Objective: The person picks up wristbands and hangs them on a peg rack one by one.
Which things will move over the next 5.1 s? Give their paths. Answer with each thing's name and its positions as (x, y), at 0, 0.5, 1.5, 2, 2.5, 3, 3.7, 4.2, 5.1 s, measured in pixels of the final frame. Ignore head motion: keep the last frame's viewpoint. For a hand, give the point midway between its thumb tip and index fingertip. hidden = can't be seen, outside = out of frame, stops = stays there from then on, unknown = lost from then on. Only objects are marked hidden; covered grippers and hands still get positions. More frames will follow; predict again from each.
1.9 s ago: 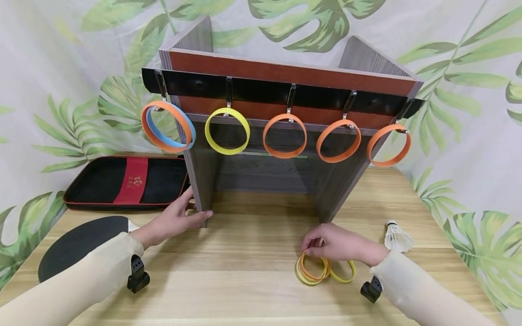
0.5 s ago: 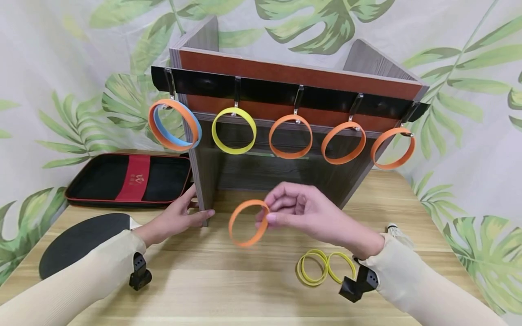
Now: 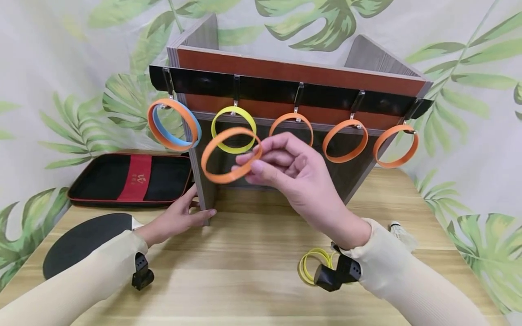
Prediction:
orange wristband: (232, 155) (229, 127) (232, 131) stops
yellow wristband: (314, 267) (314, 267) (314, 267) (314, 267) (314, 267) (314, 267) (299, 258) (283, 201) (293, 132)
right hand: (246, 162) (240, 141) (243, 166) (280, 220) (308, 251) (306, 257) (301, 248) (292, 199) (298, 148)

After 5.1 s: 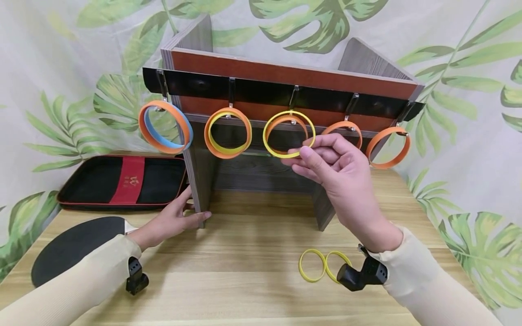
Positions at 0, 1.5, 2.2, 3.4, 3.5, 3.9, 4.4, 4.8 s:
yellow wristband: (312, 265) (312, 265) (312, 265) (306, 249) (306, 242) (312, 220) (337, 161) (343, 139)
right hand: (294, 150) (306, 223) (299, 249) (306, 238) (308, 233) (320, 215) (347, 167) (352, 148)

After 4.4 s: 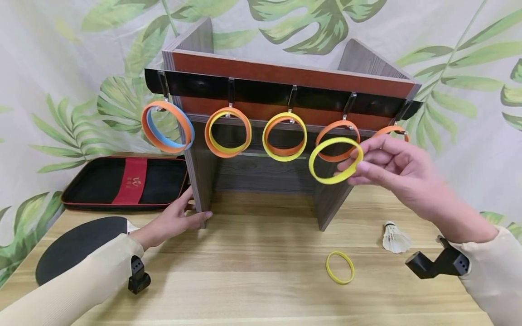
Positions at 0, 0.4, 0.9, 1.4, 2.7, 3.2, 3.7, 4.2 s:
yellow wristband: (336, 160) (342, 139) (336, 141) stops
yellow wristband: (340, 267) (340, 267) (340, 267) (340, 267) (343, 274) (338, 273) (338, 265) (363, 209)
right hand: (345, 166) (350, 147) (341, 153) (326, 179) (326, 257) (328, 255) (334, 251) (368, 202)

